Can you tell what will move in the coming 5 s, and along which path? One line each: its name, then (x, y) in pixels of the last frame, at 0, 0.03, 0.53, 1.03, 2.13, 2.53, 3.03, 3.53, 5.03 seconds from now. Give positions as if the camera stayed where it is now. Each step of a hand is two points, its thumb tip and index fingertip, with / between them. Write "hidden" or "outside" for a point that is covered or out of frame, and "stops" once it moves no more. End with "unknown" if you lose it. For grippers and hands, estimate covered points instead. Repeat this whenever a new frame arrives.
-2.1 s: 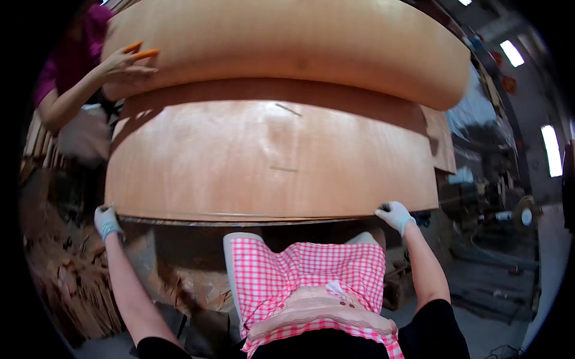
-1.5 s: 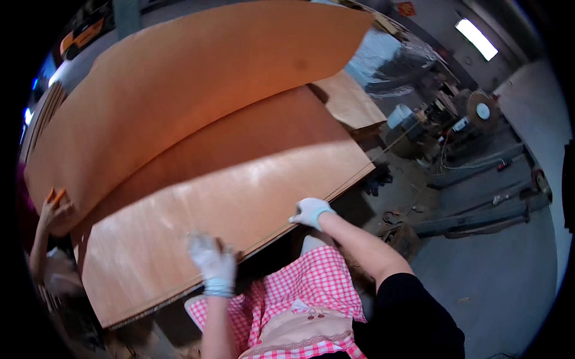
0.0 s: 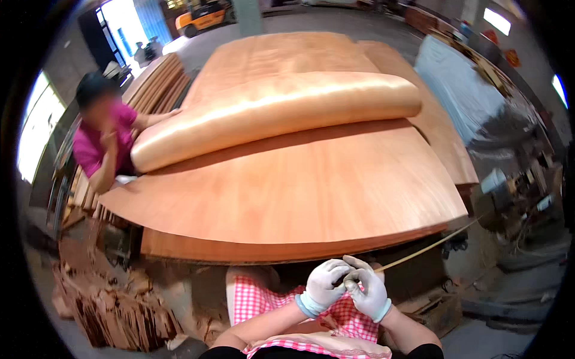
thin brown paper veneer tape: (422, 250) (420, 250) (265, 254) (231, 259) (354, 247) (371, 246) (374, 245) (362, 258) (342, 245)
left hand: (351, 281)/(350, 270) (346, 282)/(344, 273) (214, 256)/(211, 256) (157, 250)/(155, 252) (317, 248)/(304, 224) (310, 251)/(297, 227) (338, 261)/(330, 249) (290, 274)/(289, 272) (319, 249)/(306, 224)
right hand: (348, 282)/(349, 277) (340, 284)/(342, 279) (331, 252)/(334, 253) (363, 249)/(372, 247) (382, 242)/(383, 240) (441, 228)/(442, 226) (415, 239)/(417, 237) (307, 276)/(308, 264) (360, 244)/(363, 244)

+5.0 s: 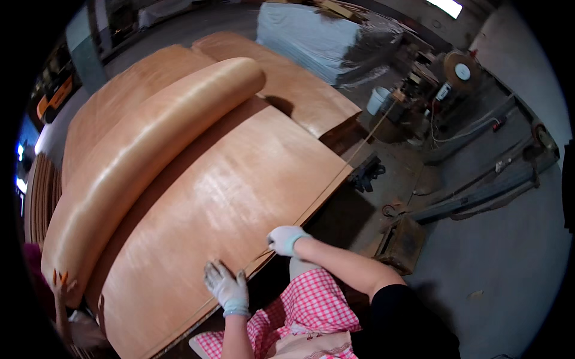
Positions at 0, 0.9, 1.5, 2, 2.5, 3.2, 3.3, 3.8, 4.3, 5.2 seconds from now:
thin brown paper veneer tape: (259, 257) (285, 241) (281, 277) (193, 323) (190, 323) (252, 267) (254, 264) (288, 237) (287, 237) (185, 326)
left hand: (242, 273)/(214, 260) (252, 279)/(236, 272) (236, 321)/(235, 319) (149, 353)/(148, 354) (140, 355)/(142, 357) (234, 275)/(208, 264) (242, 270)/(218, 258) (237, 278)/(214, 266) (252, 277)/(239, 270) (140, 358)/(140, 358)
right hand: (274, 246)/(277, 242) (330, 193)/(332, 192) (239, 326)/(230, 313) (282, 245)/(285, 240) (266, 258)/(274, 249) (260, 260)/(269, 251) (261, 259)/(267, 254) (349, 174)/(349, 172) (333, 198)/(334, 194) (290, 227)/(291, 225)

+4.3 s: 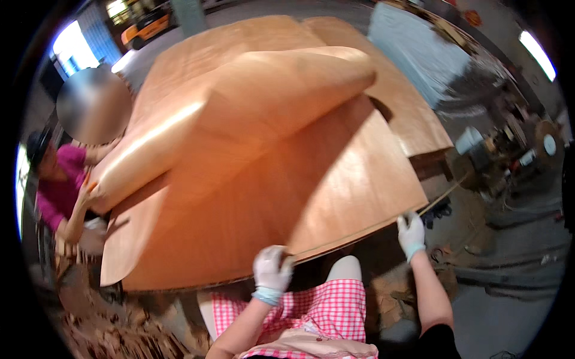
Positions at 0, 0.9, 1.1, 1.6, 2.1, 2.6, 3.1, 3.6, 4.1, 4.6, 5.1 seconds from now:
thin brown paper veneer tape: (343, 239) (205, 277) (205, 278) (235, 274) (313, 245) (343, 238) (426, 208) (248, 269) (218, 278) (267, 265) (350, 234)
left hand: (295, 262)/(285, 251) (141, 284)/(141, 285) (136, 284)/(136, 287) (136, 282)/(126, 282) (300, 246)/(286, 225) unknown
right hand: (399, 219)/(402, 216) (350, 230)/(351, 229) (353, 232)/(361, 229) (333, 244)/(346, 239) (325, 243)/(331, 240) (417, 203)/(419, 201) (372, 240)/(375, 237) (291, 265)/(294, 257) (362, 234)/(370, 229) (344, 240)/(355, 233) (390, 217)/(391, 215)

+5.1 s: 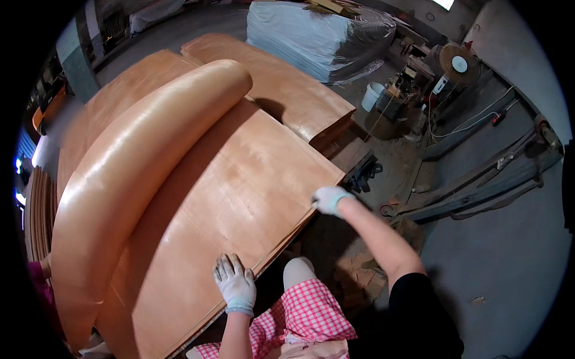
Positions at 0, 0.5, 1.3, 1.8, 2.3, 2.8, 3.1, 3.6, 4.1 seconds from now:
thin brown paper veneer tape: (282, 241) (298, 231) (247, 299) (183, 334) (197, 329) (243, 283) (270, 251) (368, 165) hidden
left hand: (248, 271)/(231, 256) (248, 275)/(231, 260) (222, 325)/(217, 321) outside outside (219, 294)/(199, 282) (215, 298)/(195, 286) (218, 300)/(196, 287) (240, 312)/(233, 306)
right hand: (314, 207)/(315, 204) (350, 175)/(353, 175) (215, 334)/(212, 327) (268, 256)/(272, 253) (271, 258)/(279, 246) (263, 264)/(269, 256) (316, 203)/(315, 200) (352, 174)/(355, 173) (293, 255)/(293, 253)

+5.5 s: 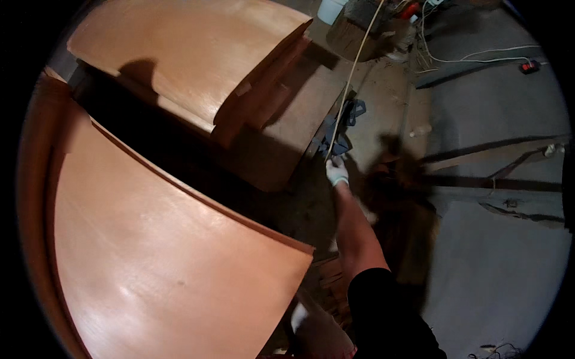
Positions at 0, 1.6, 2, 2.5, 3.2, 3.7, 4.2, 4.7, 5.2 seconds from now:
thin brown paper veneer tape: (347, 90) (268, 353) outside outside outside outside outside outside outside
right hand: (307, 166)/(311, 162) outside outside outside outside outside outside outside outside

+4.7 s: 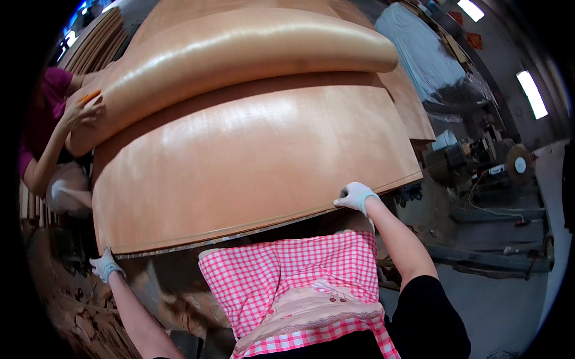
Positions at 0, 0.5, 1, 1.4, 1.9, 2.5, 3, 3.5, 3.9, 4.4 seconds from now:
thin brown paper veneer tape: (234, 230) (322, 203) (358, 193) (365, 193) (409, 201) (212, 229) (211, 230) (245, 223) (325, 201) (358, 193)
left hand: (102, 249)/(88, 261) (312, 203)/(301, 179) (299, 208)/(287, 184) (302, 208)/(292, 186) (330, 243)/(325, 233) (120, 246)/(120, 249) (110, 246)/(107, 246) (108, 234)/(93, 235) (314, 201)/(302, 179) (304, 207)/(290, 184)
right hand: (335, 204)/(343, 201) (330, 204)/(333, 200) (412, 176)/(411, 176) (415, 177)/(417, 179) (325, 249)/(324, 243) (353, 188)/(352, 191) (354, 192)/(361, 187) (338, 201)/(349, 197) (337, 198)/(342, 196) (408, 177)/(408, 176)

